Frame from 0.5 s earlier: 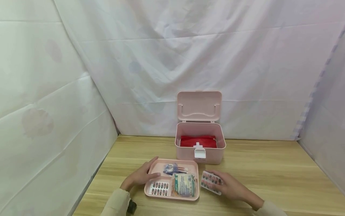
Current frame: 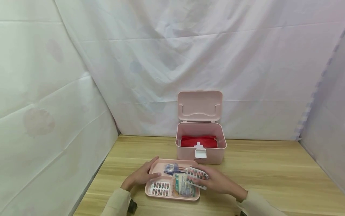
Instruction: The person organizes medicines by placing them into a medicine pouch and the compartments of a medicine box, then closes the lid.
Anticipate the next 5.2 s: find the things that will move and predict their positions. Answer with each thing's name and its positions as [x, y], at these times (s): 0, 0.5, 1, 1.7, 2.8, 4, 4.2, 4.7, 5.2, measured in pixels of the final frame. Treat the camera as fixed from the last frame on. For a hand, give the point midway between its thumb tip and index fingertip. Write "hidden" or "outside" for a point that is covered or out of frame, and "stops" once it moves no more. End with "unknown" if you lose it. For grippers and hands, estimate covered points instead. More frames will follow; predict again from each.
blister pack of capsules: [197, 178] [176, 177] [161, 181] [156, 187] [157, 188] [160, 188] [160, 188] [160, 188] [163, 189]
right hand: [191, 176] [171, 176] [155, 181] [153, 189] [154, 185] [194, 170] [196, 172] [195, 171] [197, 166]

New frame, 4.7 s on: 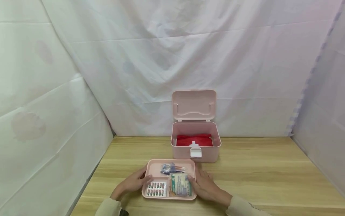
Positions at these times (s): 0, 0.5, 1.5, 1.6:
blister pack of capsules: [156, 189] [159, 189] [145, 183] [147, 179]
pink compartment tray: [170, 179] [173, 177] [162, 172] [164, 168]
left hand: [151, 170] [150, 170] [138, 158] [140, 155]
right hand: [191, 170] [193, 165] [189, 162] [192, 158]

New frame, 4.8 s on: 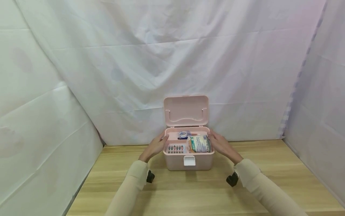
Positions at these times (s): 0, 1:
left hand: [167, 132] [164, 123]
right hand: [210, 131] [208, 119]

